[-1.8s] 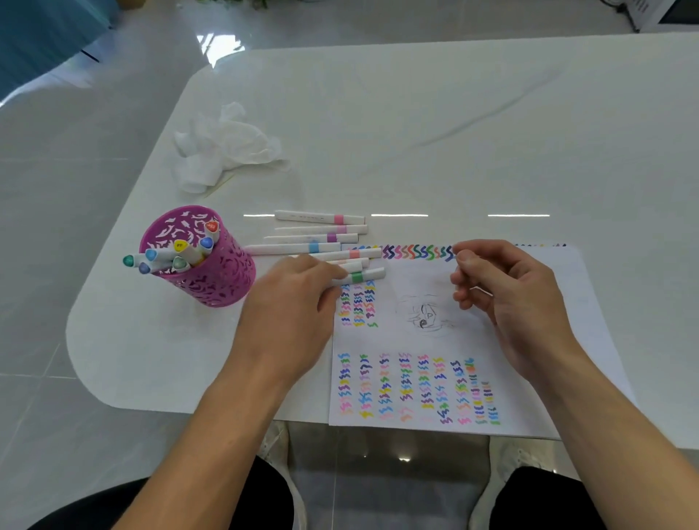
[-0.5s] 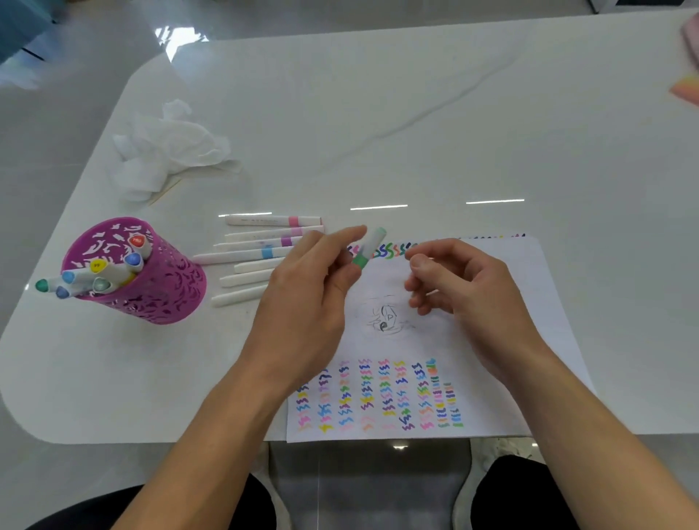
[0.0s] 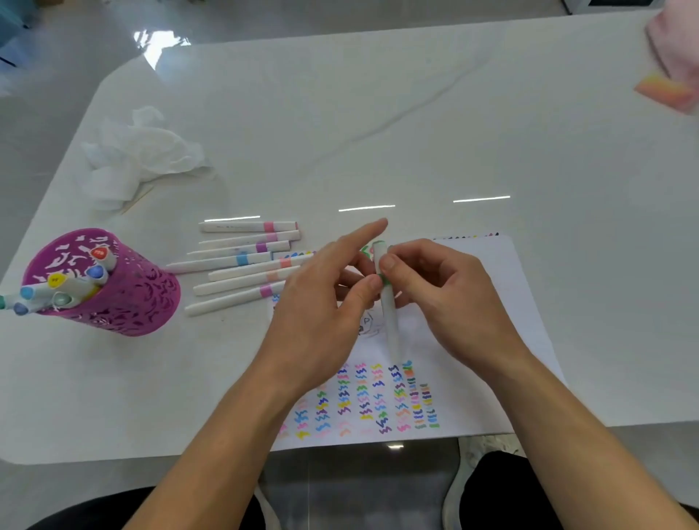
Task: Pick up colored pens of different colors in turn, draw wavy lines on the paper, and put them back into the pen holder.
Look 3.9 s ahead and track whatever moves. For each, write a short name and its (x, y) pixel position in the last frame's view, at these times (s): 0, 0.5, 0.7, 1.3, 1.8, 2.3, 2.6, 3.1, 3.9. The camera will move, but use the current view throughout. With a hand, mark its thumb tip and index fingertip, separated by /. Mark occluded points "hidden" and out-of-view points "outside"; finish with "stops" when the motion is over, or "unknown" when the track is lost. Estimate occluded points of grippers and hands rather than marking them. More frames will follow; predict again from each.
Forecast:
white marker with green band: (388, 303) (420, 292) (420, 300) (415, 305) (422, 309) (439, 304) (466, 265) (490, 248) (470, 261)
left hand: (380, 275)/(390, 221) (371, 279)/(376, 268) (373, 279)/(387, 276) (368, 281)/(388, 289) (375, 281)/(400, 292) (383, 269)/(404, 274) (372, 265)/(373, 248) (372, 279)/(376, 268) (367, 286)/(373, 280)
right hand: (386, 263)/(379, 264) (379, 287)/(387, 289) (378, 294)/(402, 313) (375, 298)/(425, 326) (381, 299)/(430, 331) (392, 291)/(444, 323) (459, 261)/(451, 245) (451, 226)/(443, 247) (437, 249)/(458, 255)

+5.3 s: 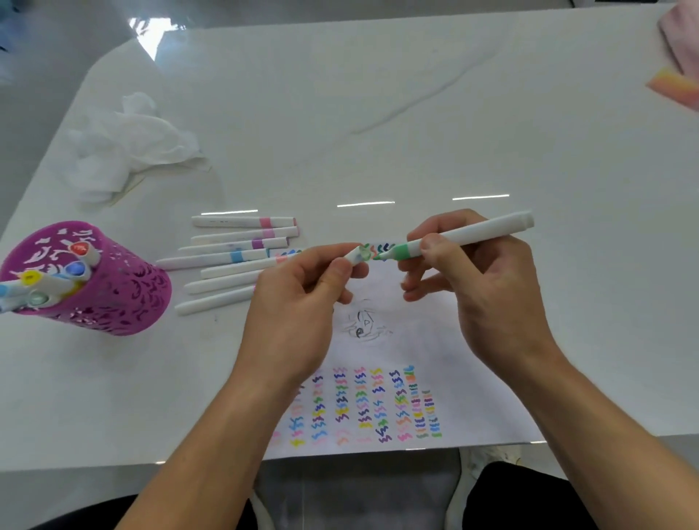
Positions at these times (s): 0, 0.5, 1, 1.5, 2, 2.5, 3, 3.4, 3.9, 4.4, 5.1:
white marker with green band: (459, 236) (418, 248) (397, 262) (375, 255) (199, 223) (9, 208) (40, 225) (59, 236) (78, 247) stops
white marker with lilac-pink band: (227, 298) (227, 298) (227, 298) (227, 298) (227, 298) (227, 298) (227, 298) (227, 298) (227, 298) (273, 291) (374, 284)
left hand: (343, 256)/(363, 245) (347, 267)/(367, 255) (335, 284)/(350, 273) (325, 262)/(329, 251) (185, 215)/(175, 188) outside (47, 238)/(50, 186) (67, 226)/(52, 182) (247, 274)/(252, 264) (270, 285)/(272, 274) (356, 254)/(359, 214)
right hand: (426, 236)/(413, 244) (394, 248)/(384, 254) (368, 260)/(365, 273) (355, 254)/(342, 265) (395, 247)/(388, 259) (389, 249)/(385, 259) (379, 250)/(376, 262) (382, 250)/(379, 262) (407, 255)/(402, 268) (406, 270)/(402, 282) (371, 280)/(371, 263)

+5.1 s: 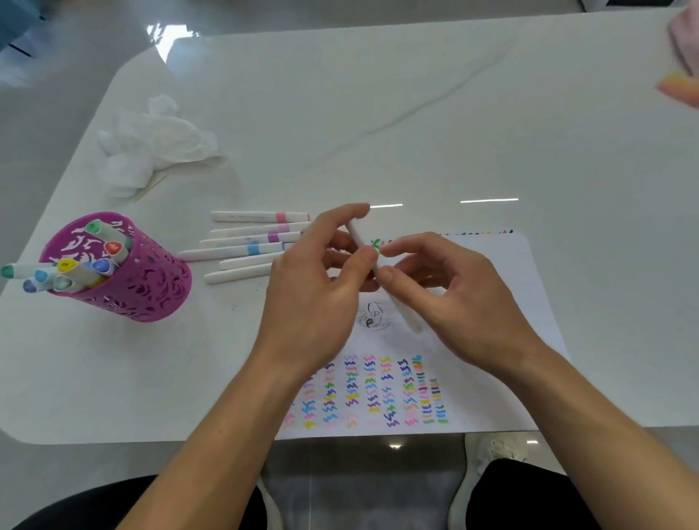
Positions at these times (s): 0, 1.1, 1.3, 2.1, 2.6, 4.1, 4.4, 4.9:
white marker with lilac-pink band: (384, 273) (451, 288) (455, 275) (505, 254) (495, 249) (470, 225) (459, 232) (426, 243)
left hand: (368, 246)/(371, 208) (399, 278)/(409, 273) (403, 265)/(408, 254) (391, 269)/(392, 255) (384, 281)/(387, 268) (371, 263)/(384, 250) (356, 253)/(377, 248) (354, 259)/(379, 248)
right hand: (381, 270)/(382, 255) (406, 284)/(444, 308) (413, 270)/(440, 294) (457, 230)/(462, 250) (458, 237)/(480, 246) (451, 213)/(427, 216) (437, 224)/(422, 233) (409, 235)/(394, 245)

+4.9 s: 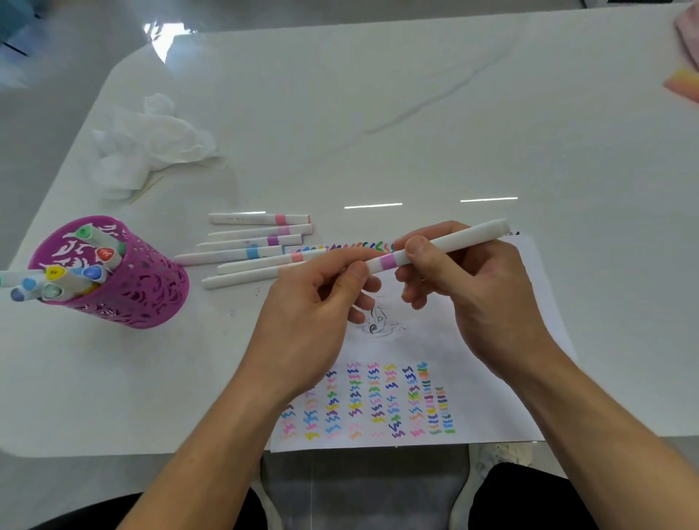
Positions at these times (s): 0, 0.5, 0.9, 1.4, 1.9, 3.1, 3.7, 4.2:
white marker with lilac-pink band: (434, 248) (430, 258) (378, 235) (130, 194) (40, 216) (111, 244) stops
white marker with pale peach band: (251, 275) (251, 275) (251, 275) (251, 275) (251, 275) (251, 275) (283, 286) (329, 272)
left hand: (357, 264)/(383, 252) (356, 268)/(379, 260) (335, 249)/(342, 232) (105, 166)/(101, 155) (3, 187)/(4, 155) (273, 265)/(278, 246) (281, 283)/(284, 274) (337, 260)/(348, 232)
right hand: (416, 240)/(400, 249) (405, 250)/(388, 258) (419, 241)/(410, 230) (399, 253)/(399, 245) (364, 286)/(370, 255) (419, 275)/(415, 257) (422, 279)/(418, 265) (420, 273)/(415, 263)

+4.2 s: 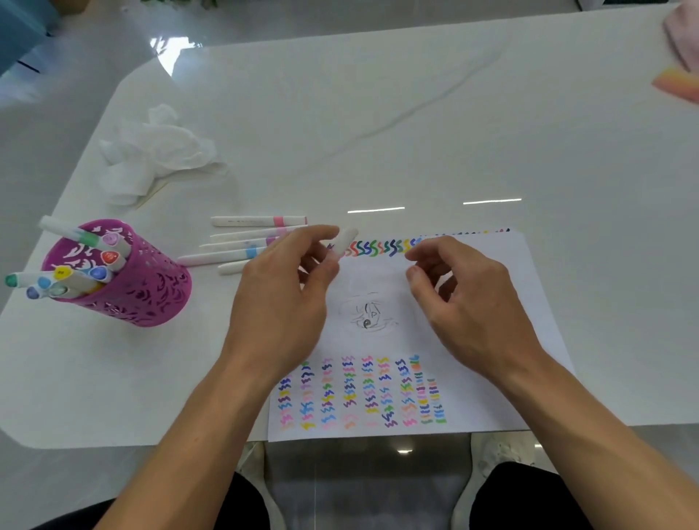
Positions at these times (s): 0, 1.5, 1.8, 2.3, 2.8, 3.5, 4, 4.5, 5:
white marker with pale peach band: (323, 268) (423, 292) (451, 259) (462, 251) (507, 231) (498, 249) (497, 254) (518, 239) (463, 232)
left hand: (331, 257)/(341, 231) (387, 282)/(401, 282) (383, 266)/(390, 259) (375, 265)/(378, 263) (375, 274)/(376, 267) (372, 277)/(374, 270) (371, 275)/(373, 269) (364, 272)/(367, 268) (362, 262)/(372, 255)
right hand: (412, 269)/(407, 259) (395, 288)/(424, 304) (441, 249)/(432, 240) (468, 250)/(452, 215) (474, 216)/(464, 229) (462, 232)/(476, 244) (459, 242)/(476, 254) (479, 221)/(494, 221) (439, 234)/(424, 236)

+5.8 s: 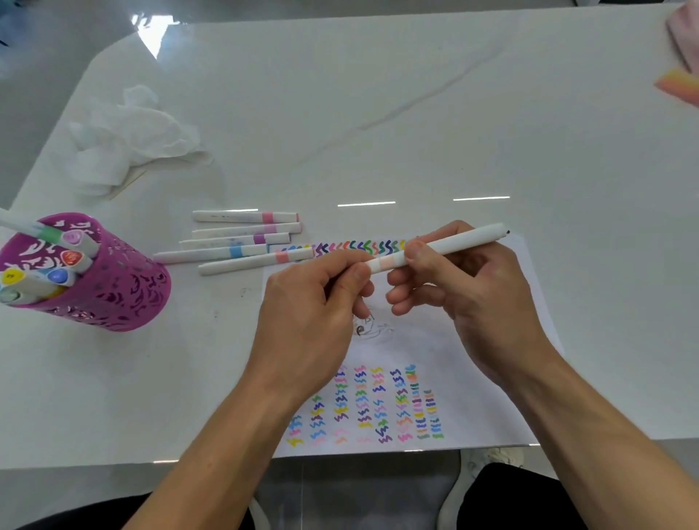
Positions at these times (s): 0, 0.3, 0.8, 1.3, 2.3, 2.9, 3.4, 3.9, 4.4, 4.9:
white marker with pale peach band: (433, 250) (423, 247) (254, 226) outside hidden (83, 242) stops
white marker with coral band: (256, 261) (256, 261) (256, 261) (256, 261) (256, 261) (259, 259) (273, 277) (345, 282) (401, 291) (405, 303)
left hand: (359, 263)/(381, 261) (358, 257)/(375, 251) (251, 224)/(246, 205) outside (109, 236)/(76, 181) (241, 268)/(257, 246) (276, 267)/(277, 255) (351, 259)/(353, 255) (368, 282)/(364, 265) (367, 291)/(378, 294)
right hand: (411, 244)/(410, 257) (409, 244)/(399, 250) (429, 237)/(431, 249) (424, 242)/(427, 255) (422, 244)/(424, 254) (422, 246)/(424, 257) (421, 251)/(422, 262) (405, 245)/(401, 256) (373, 283)/(363, 278) (372, 303)/(388, 311)

